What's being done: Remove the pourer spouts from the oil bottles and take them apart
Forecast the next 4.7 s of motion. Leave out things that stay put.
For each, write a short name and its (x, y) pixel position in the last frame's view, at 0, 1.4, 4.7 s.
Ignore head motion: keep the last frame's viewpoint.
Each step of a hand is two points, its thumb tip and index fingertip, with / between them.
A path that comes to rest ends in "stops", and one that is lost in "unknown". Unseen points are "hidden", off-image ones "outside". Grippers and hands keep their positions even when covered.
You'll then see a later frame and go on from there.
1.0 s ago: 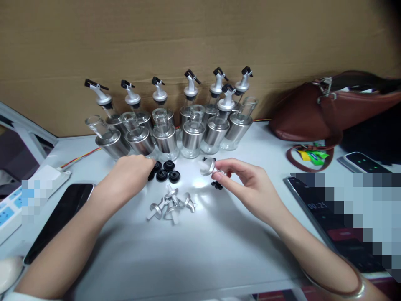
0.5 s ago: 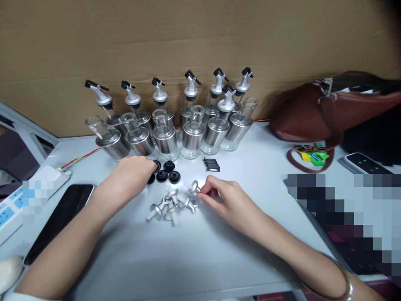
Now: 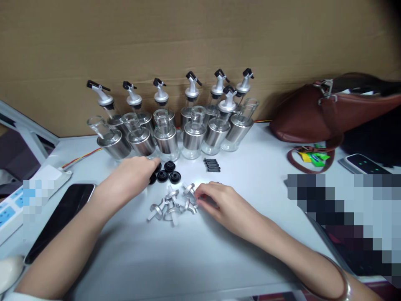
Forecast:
silver pourer spout body: (190, 191) (181, 198) (181, 198)
glass oil bottle with steel sleeve: (216, 133) (216, 133) (228, 228)
silver pourer spout body: (228, 103) (228, 103) (237, 184)
black spout lever: (231, 90) (231, 90) (242, 167)
black rubber stopper: (225, 115) (225, 115) (234, 199)
left hand: (143, 176)/(150, 178) (168, 232)/(178, 199) unknown
right hand: (199, 200)/(195, 202) (193, 212)/(188, 213) (248, 199)/(218, 173)

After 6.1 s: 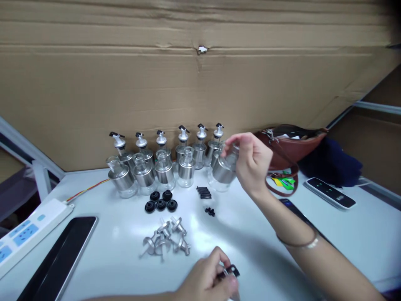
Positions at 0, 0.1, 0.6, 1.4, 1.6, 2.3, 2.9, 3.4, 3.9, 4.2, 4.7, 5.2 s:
glass oil bottle with steel sleeve: (224, 170) (217, 164) (203, 166) stops
silver pourer spout body: (226, 274) (227, 282) (221, 269) (206, 252) (206, 255) (202, 236) (200, 238) (204, 250) (205, 247) (206, 253) (208, 257) (208, 253)
black spout lever: (231, 271) (234, 278) (226, 264) (205, 244) (203, 244) (200, 222) (201, 224) (203, 234) (202, 231) (204, 234) (207, 237) (209, 232)
black rubber stopper: hidden hidden hidden hidden (210, 275) (204, 262) (198, 250) (203, 264) (205, 257) (207, 264) stops
left hand: (243, 280)/(227, 274) (245, 291)/(226, 277) (243, 286)/(222, 260) (221, 270)/(210, 240) (219, 262)/(211, 249) (207, 240)/(211, 249) (208, 242)/(209, 251) (228, 256)/(212, 271) (223, 248)/(212, 266) (223, 256)/(208, 274) (221, 260)/(220, 291) (221, 259)/(221, 286)
right hand: (245, 135)/(225, 148) (232, 132)/(217, 144) (212, 138)/(203, 148) (202, 241)/(199, 241) (202, 247)/(201, 246) (196, 230)/(196, 224) (197, 237)/(198, 224) (203, 245)/(200, 233) (200, 242)/(205, 236) (199, 243)/(210, 240) (198, 237)/(212, 244) (201, 230)/(210, 243)

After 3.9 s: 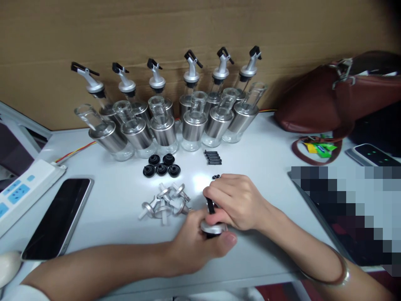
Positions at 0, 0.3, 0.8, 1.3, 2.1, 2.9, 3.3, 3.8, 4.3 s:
silver pourer spout body: (213, 224) (214, 230) (215, 233) (215, 228) (223, 242) (223, 226) stops
black spout lever: (211, 206) (213, 209) (216, 211) (220, 208) (226, 202) (219, 155) (217, 155) stops
small black spout cap: hidden hidden hidden hidden (219, 216) (216, 203) stops
black rubber stopper: (212, 235) (214, 242) (213, 244) (213, 241) hidden (222, 242) stops
left hand: (242, 234)/(219, 240) (239, 242)/(213, 247) (236, 246)/(226, 264) (235, 242)/(228, 260) (245, 277)/(234, 269) (245, 248)/(232, 234) stops
right hand: (209, 225)/(212, 207) (206, 226)/(218, 212) (206, 216)/(220, 215) (210, 207)/(218, 213) (224, 175)/(226, 204) (227, 154)/(224, 157) (225, 155)/(220, 157) (226, 155)/(217, 157) (222, 164)/(217, 160)

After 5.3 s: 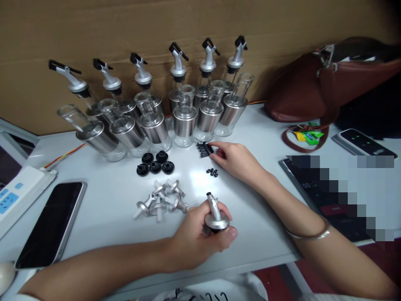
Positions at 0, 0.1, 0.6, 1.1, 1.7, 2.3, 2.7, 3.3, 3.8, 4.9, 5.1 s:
silver pourer spout body: (216, 216) (216, 216) (215, 215) (217, 218) (209, 212) (210, 209) (211, 208) (212, 209) (212, 209) (213, 211) (214, 214)
small black spout cap: (209, 195) (209, 194) hidden hidden hidden (215, 159) (212, 165) (211, 169) stops
black rubber stopper: (215, 231) (215, 231) (214, 229) (222, 231) (219, 227) (221, 225) stops
left hand: (239, 230)/(226, 222) (239, 230)/(225, 221) (242, 230)/(227, 223) (238, 231)/(219, 235) (218, 217)/(222, 236) (220, 214)/(221, 228) (222, 214)/(222, 228) (224, 214)/(222, 227) (224, 214)/(223, 226) (226, 218)/(223, 230) (236, 228)/(213, 237)
right hand: (213, 155)/(207, 145) (213, 154)/(208, 144) (204, 184)/(217, 201) (197, 195)/(223, 210) (200, 172)/(220, 186) (220, 160)/(217, 164) (219, 163)/(211, 169) (218, 174)/(208, 169) (215, 175)/(202, 173) (209, 180)/(207, 186) (209, 204)/(204, 205)

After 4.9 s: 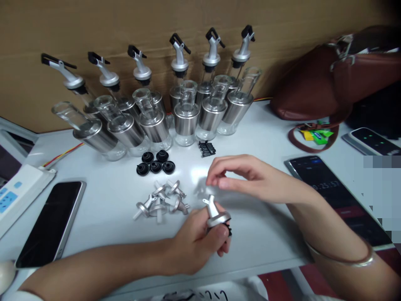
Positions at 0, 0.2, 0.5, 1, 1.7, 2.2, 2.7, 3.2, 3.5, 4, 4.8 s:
silver pourer spout body: (216, 215) (216, 218) (213, 220) (218, 217) (228, 213) (212, 202) (227, 216) (210, 176) (211, 180) (217, 184) (212, 179)
black rubber stopper: (227, 230) (225, 230) (223, 227) (219, 223) (214, 216) (206, 210) (214, 221) (201, 177) (203, 179) (208, 182) (199, 172)
left hand: (230, 224)/(225, 234) (241, 234)/(215, 241) (238, 240)/(217, 232) (244, 239)/(227, 257) (223, 236)/(208, 261) (208, 211)/(194, 225) (231, 255)/(184, 266) (202, 159)/(182, 188) (202, 160)/(186, 187) (204, 167)/(196, 189) (196, 155)/(198, 173)
right hand: (212, 183)/(209, 188) (211, 208)/(206, 209) (213, 233)/(231, 214) (202, 212)/(235, 213) (219, 187)/(247, 206) (198, 179)/(228, 194) (226, 194)/(243, 209) (210, 187)/(206, 178) (213, 187)/(211, 177) (222, 190)/(222, 190) (218, 176)/(232, 206)

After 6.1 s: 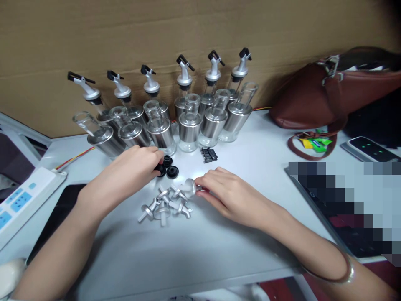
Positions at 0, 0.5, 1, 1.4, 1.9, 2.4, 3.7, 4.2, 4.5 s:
left hand: (156, 169)/(156, 172) (155, 167)/(152, 175) (155, 168)/(150, 172) (157, 170)/(153, 173) (155, 186)/(158, 167) (147, 215)/(173, 180) (147, 161)/(149, 150) (159, 72)/(144, 31) (194, 62)/(184, 23)
right hand: (197, 191)/(195, 191) (199, 188)/(200, 190) (199, 190)/(202, 195) (195, 202)/(197, 198) (195, 206)/(196, 198) (193, 212)/(191, 199) (220, 168)/(213, 159) (258, 68)/(265, 55) (234, 70)/(230, 71)

